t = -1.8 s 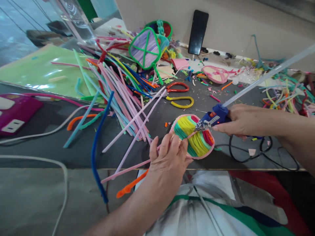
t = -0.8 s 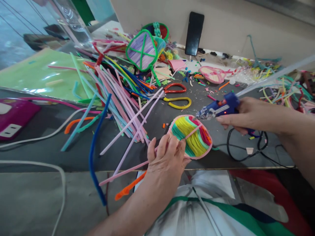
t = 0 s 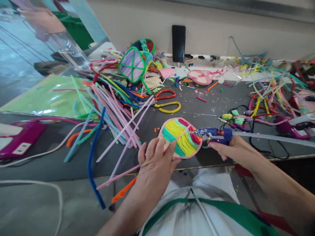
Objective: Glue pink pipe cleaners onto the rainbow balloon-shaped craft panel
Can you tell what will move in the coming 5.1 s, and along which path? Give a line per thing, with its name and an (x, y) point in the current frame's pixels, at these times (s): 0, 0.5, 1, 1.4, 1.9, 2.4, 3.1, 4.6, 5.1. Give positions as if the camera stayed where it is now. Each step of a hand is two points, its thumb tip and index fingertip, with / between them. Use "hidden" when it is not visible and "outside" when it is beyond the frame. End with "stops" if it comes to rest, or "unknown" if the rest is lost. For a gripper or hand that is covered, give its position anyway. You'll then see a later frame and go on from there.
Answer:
blue hot glue gun: (218, 136) (212, 136) (215, 135) (221, 132) (218, 132) (216, 130) (214, 135) (223, 125) (235, 131)
left hand: (176, 156)/(175, 143) (176, 156)/(175, 143) (176, 156)/(174, 143) (176, 156)/(175, 142) (176, 156)/(174, 142) (177, 156)/(175, 142) (177, 155)/(174, 142) (176, 156)/(174, 143) (180, 156)/(180, 147)
right hand: (209, 143)/(213, 150) (202, 141)/(204, 144) (204, 140)/(212, 148) (212, 138)/(218, 150) (209, 138)/(217, 149) (206, 135)/(215, 147) (204, 141)/(213, 148) (211, 130)/(210, 141) (224, 135)/(219, 146)

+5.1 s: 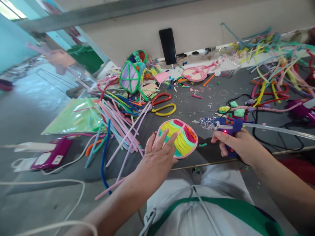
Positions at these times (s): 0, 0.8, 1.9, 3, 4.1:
blue hot glue gun: (226, 126) (231, 129) (210, 123) (207, 124) (207, 124)
right hand: (213, 131)/(214, 143) (219, 134)/(218, 145) (202, 130)/(209, 144) (200, 130)/(205, 141) (200, 130)/(205, 143)

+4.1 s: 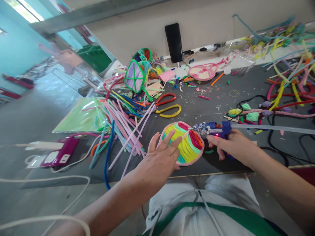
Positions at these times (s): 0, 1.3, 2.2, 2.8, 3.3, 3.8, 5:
right hand: (208, 136)/(212, 150) (208, 139)/(218, 155) (209, 137)/(218, 155) (208, 138)/(218, 155) (207, 138)/(219, 154) (207, 138)/(221, 155) (207, 137)/(213, 149)

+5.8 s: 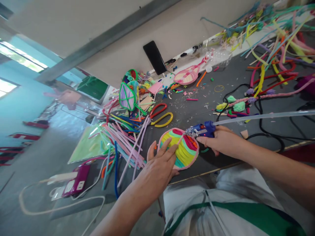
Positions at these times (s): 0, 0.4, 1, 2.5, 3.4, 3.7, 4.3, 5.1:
left hand: (180, 170)/(179, 156) (180, 169)/(179, 155) (179, 170)/(179, 155) (186, 173)/(178, 158) (186, 167)/(177, 157) stops

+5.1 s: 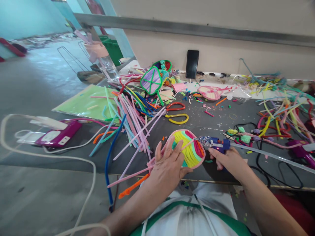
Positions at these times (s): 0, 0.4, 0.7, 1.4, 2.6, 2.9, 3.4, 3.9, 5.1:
right hand: (209, 147)/(213, 159) (209, 147)/(212, 159) (209, 148)/(212, 158) (210, 147)/(212, 158) (208, 154)/(214, 170) (205, 152)/(212, 168) (205, 152)/(211, 167) stops

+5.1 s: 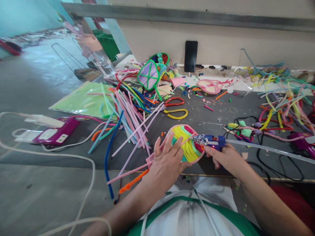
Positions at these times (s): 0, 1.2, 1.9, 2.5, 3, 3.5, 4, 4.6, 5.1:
blue hot glue gun: (213, 141) (217, 139) (222, 138) (221, 141) (210, 145) (210, 145) (212, 143) (216, 142) (221, 139)
right hand: (204, 146)/(210, 160) (207, 143)/(211, 155) (211, 142)/(214, 154) (210, 145)/(212, 157) (201, 151)/(206, 163) (201, 150)/(206, 163) (202, 149)/(206, 162) (206, 146)/(209, 158) (211, 142)/(212, 154)

